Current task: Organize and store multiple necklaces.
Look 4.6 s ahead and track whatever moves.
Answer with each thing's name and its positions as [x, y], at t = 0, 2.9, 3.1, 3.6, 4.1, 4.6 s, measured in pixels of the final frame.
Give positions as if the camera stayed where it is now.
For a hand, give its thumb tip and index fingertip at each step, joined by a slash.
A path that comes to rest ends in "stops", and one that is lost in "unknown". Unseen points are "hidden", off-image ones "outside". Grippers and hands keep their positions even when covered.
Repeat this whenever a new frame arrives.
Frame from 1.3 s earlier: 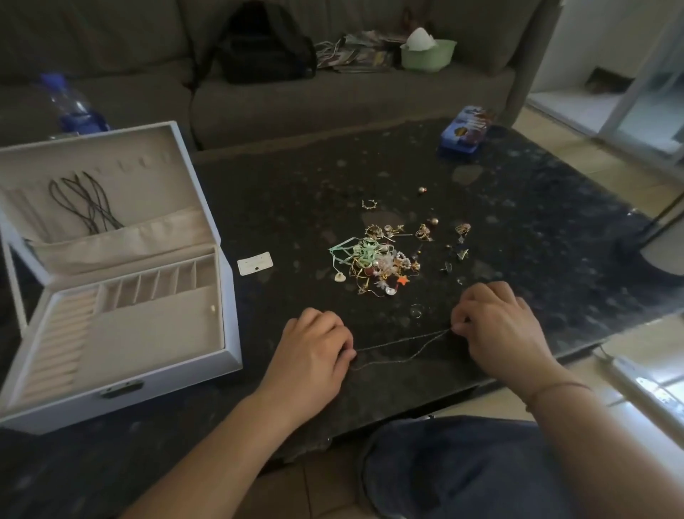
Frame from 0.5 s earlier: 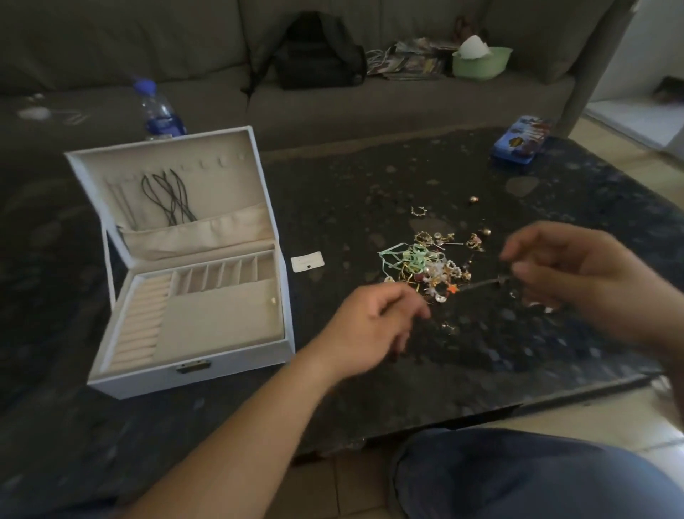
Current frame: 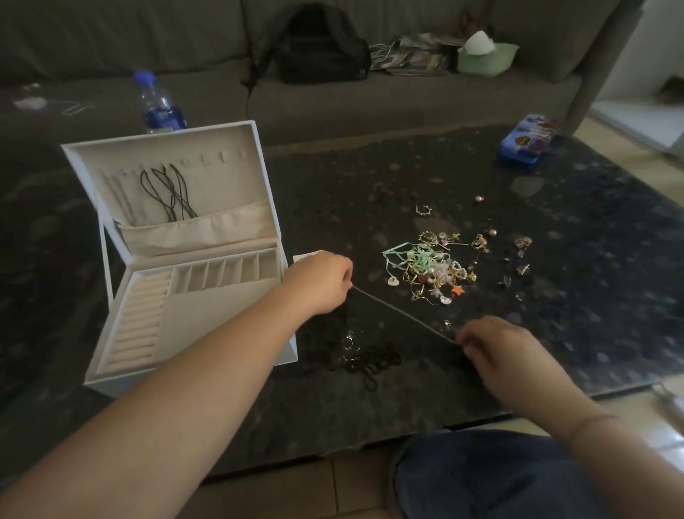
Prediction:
silver chain necklace: [404, 314] [423, 316] stops
black cord pendant necklace: [371, 364] hidden outside [172, 137] [136, 157] [155, 158]

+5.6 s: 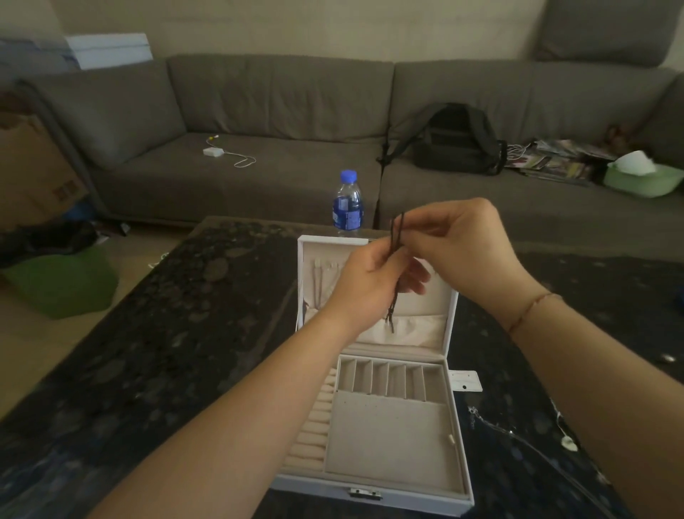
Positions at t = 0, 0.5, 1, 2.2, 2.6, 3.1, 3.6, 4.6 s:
black cord pendant necklace: [397, 273] [396, 276] [402, 253] [476, 315] [519, 358] [583, 342] [628, 336] [655, 361]
left hand: [405, 246]/[423, 259] [391, 297]/[402, 315] [397, 285]/[406, 290] [459, 285]/[482, 282] [479, 290]/[501, 287] [547, 363]/[552, 349] [507, 353]/[509, 370] [572, 408]/[604, 431]
right hand: [405, 231]/[392, 222] [410, 246]/[397, 246] [406, 185]/[393, 188] [523, 228]/[514, 214] [586, 277]/[575, 257] [607, 173]/[623, 159] outside outside

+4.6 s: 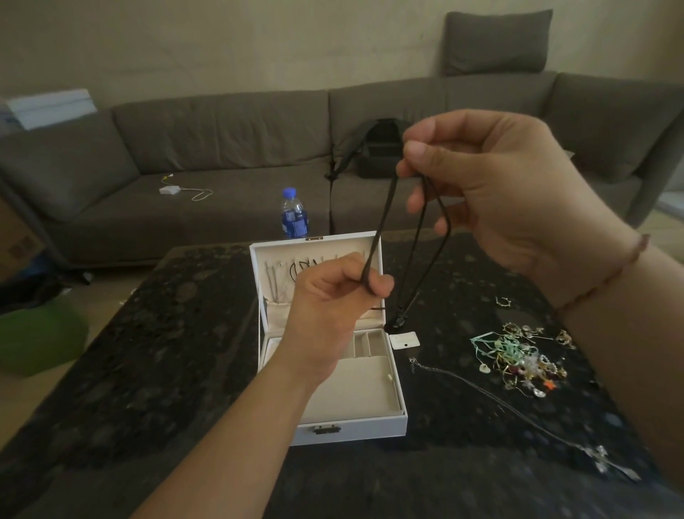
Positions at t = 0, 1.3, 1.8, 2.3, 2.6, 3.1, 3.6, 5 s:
black cord pendant necklace: [406, 251] [381, 273] [389, 285] [379, 272] [418, 321] [451, 293] [503, 298] [340, 244]
left hand: [389, 291]/[394, 293] [368, 329]/[417, 291] [406, 363]/[425, 295] [380, 344]/[399, 294] [370, 356]/[377, 385] [429, 292]/[433, 268] [488, 305]/[490, 330] [318, 260]/[330, 274]
right hand: [403, 148]/[406, 142] [369, 176]/[366, 158] [380, 179]/[375, 165] [394, 195]/[397, 193] [500, 288]/[458, 269] [468, 310]/[455, 308] [513, 285]/[505, 281] [334, 214]/[334, 241]

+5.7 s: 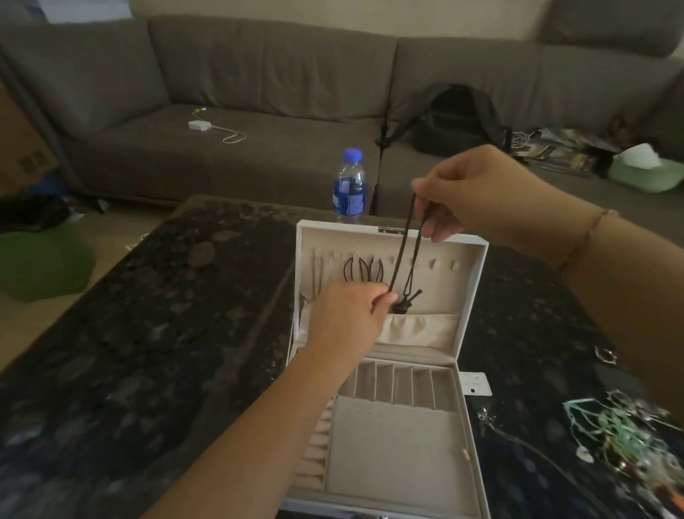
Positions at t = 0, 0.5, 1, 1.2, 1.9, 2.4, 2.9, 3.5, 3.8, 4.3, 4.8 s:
silver chain necklace: [550, 463] [550, 463] [550, 463] [550, 463] [550, 463] [550, 463] [550, 463] [550, 463] [550, 463] [524, 477] [542, 475]
black cord pendant necklace: [406, 257] [403, 265] [388, 290] stops
left hand: [399, 291]/[390, 304] [398, 318]/[388, 296] [394, 324]/[389, 314] [391, 319]/[384, 302] [405, 318]/[387, 279] [395, 318]/[384, 290] [387, 312]/[379, 292] [363, 313]/[371, 302] [568, 437]/[586, 432] outside outside
right hand: [410, 181]/[414, 212] [406, 191]/[411, 217] [386, 240]/[392, 244] [402, 260]/[406, 255] [402, 249]/[410, 255] [404, 240]/[409, 245] [406, 280]/[402, 259] [561, 394]/[557, 381] outside outside outside

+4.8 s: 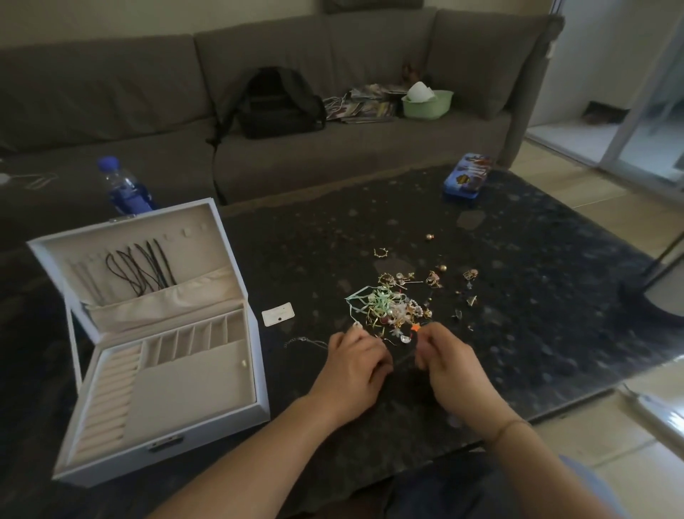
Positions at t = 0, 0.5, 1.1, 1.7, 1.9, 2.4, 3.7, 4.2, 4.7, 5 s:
silver chain necklace: [403, 361] [348, 298] [206, 234] [183, 224] [184, 225] [189, 230] [185, 272] [171, 271] [176, 270] [199, 253]
left hand: [391, 364]/[389, 366] [335, 304]/[346, 322] [156, 241]/[155, 241] [145, 226]/[122, 253] [150, 228]/[123, 254] [158, 226]/[132, 248] [190, 302]/[202, 301] [186, 303]/[188, 280] [196, 314]/[190, 289] [189, 307]/[185, 282]
right hand: [427, 344]/[419, 353] [377, 283]/[374, 285] [222, 223]/[237, 236] [217, 210]/[234, 234] [221, 216]/[233, 240] [226, 229]/[228, 253] [174, 274]/[183, 294] [152, 224]/[148, 250] [164, 237]/[163, 259] [189, 272]/[185, 264]

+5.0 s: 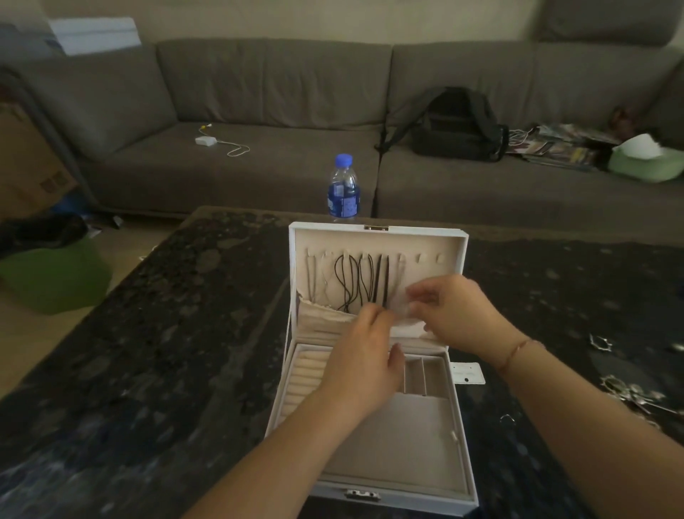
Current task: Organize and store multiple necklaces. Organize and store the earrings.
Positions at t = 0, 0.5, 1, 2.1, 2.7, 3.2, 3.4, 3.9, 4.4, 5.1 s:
white jewelry box: [374, 355] [374, 355] [365, 354] [433, 378] [430, 375] [428, 375] stops
beige compartment tray: [371, 415] [371, 415] [371, 415] [371, 415] [371, 415] [371, 415] [371, 415] [371, 415] [430, 432] [436, 429]
left hand: [401, 340]/[400, 310] [389, 344]/[394, 326] [265, 398]/[263, 392] [435, 468]/[432, 432] [360, 419]/[356, 395] [369, 379]/[378, 361] [363, 390]/[381, 390] [380, 405]/[391, 397] [403, 394]/[398, 395] [424, 402]/[400, 402]
right hand: [411, 302]/[403, 289] [461, 384]/[450, 372] [468, 445]/[454, 444] [525, 472]/[521, 457] [527, 455]/[530, 462] [509, 426]/[502, 421] [500, 397]/[482, 398] [480, 395]/[488, 425] [477, 405]/[470, 402] [485, 414]/[478, 408]

